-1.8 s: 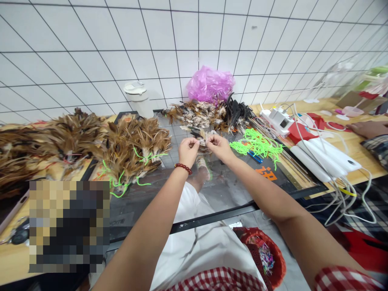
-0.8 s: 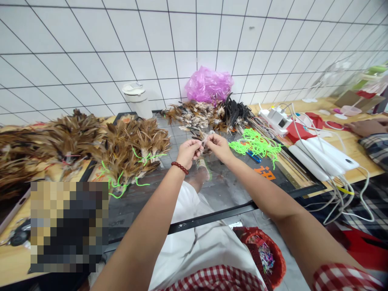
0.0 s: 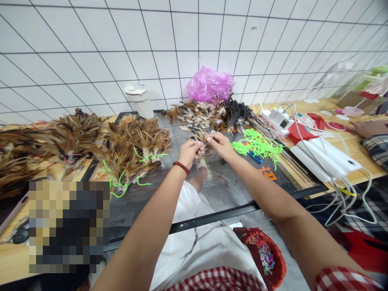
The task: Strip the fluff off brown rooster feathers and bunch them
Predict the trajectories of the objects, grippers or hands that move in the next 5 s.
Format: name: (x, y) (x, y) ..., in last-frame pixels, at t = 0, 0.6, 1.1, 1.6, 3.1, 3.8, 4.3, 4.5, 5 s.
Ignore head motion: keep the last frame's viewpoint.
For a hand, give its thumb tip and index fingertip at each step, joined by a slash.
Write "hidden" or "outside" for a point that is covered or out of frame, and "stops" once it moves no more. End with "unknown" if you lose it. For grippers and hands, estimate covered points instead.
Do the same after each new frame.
left hand: (204, 143)/(203, 146) (203, 143)/(201, 143) (204, 145)/(200, 143) (202, 145)/(202, 143) (203, 141)/(200, 135) (202, 140)/(199, 142) (207, 148)/(207, 152) (204, 144)/(203, 151) (203, 143)/(204, 144)
right hand: (206, 140)/(205, 142) (205, 144)/(206, 144) (203, 149)/(204, 145) (205, 147)/(205, 146) (203, 141)/(202, 141) (205, 143)/(205, 145) (203, 142)/(204, 144) (205, 139)/(204, 141) (206, 143)/(206, 146)

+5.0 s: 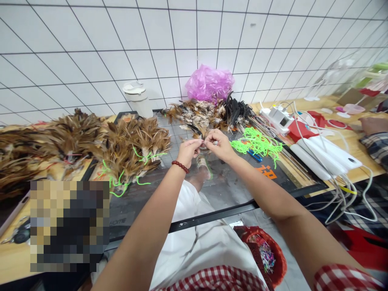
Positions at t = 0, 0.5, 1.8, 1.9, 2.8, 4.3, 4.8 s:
left hand: (203, 142)/(203, 143) (202, 143)/(198, 140) (201, 139)/(200, 137) (201, 139)/(199, 137) (203, 141)/(203, 140) (198, 135)/(200, 141) (202, 143)/(200, 143)
right hand: (205, 142)/(206, 145) (203, 150)/(201, 137) (202, 145)/(198, 143) (203, 144)/(198, 142) (203, 142)/(203, 143) (205, 137)/(207, 140) (205, 137)/(206, 134)

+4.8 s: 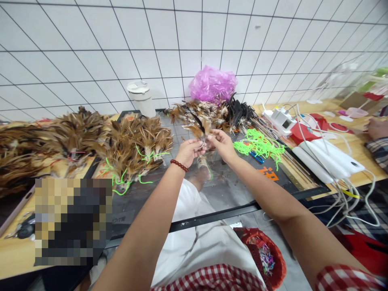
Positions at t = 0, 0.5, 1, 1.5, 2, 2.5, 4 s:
right hand: (208, 138)/(209, 134) (203, 147)/(201, 144) (206, 141)/(206, 143) (205, 142)/(207, 146) (207, 141)/(210, 145) (205, 140)/(208, 143) (207, 138)/(208, 140)

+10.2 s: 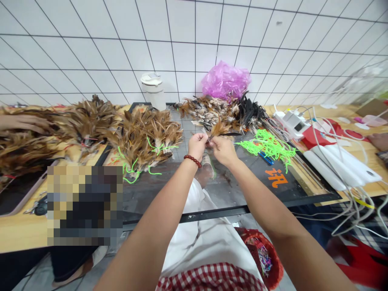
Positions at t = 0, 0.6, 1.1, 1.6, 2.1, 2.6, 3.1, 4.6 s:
small bunch of brown and black feathers: (216, 132) (214, 133) (211, 129) (209, 127) (140, 124) (144, 134) stops
single light brown feather: hidden hidden hidden hidden (200, 143) (200, 143) (201, 145) (206, 149)
left hand: (210, 134)/(207, 138) (208, 140)/(207, 141) (205, 133)/(202, 136) (201, 138)/(198, 135) (149, 139)/(141, 141) (154, 150)/(147, 149) (207, 154)/(205, 156) (209, 149)/(208, 149)

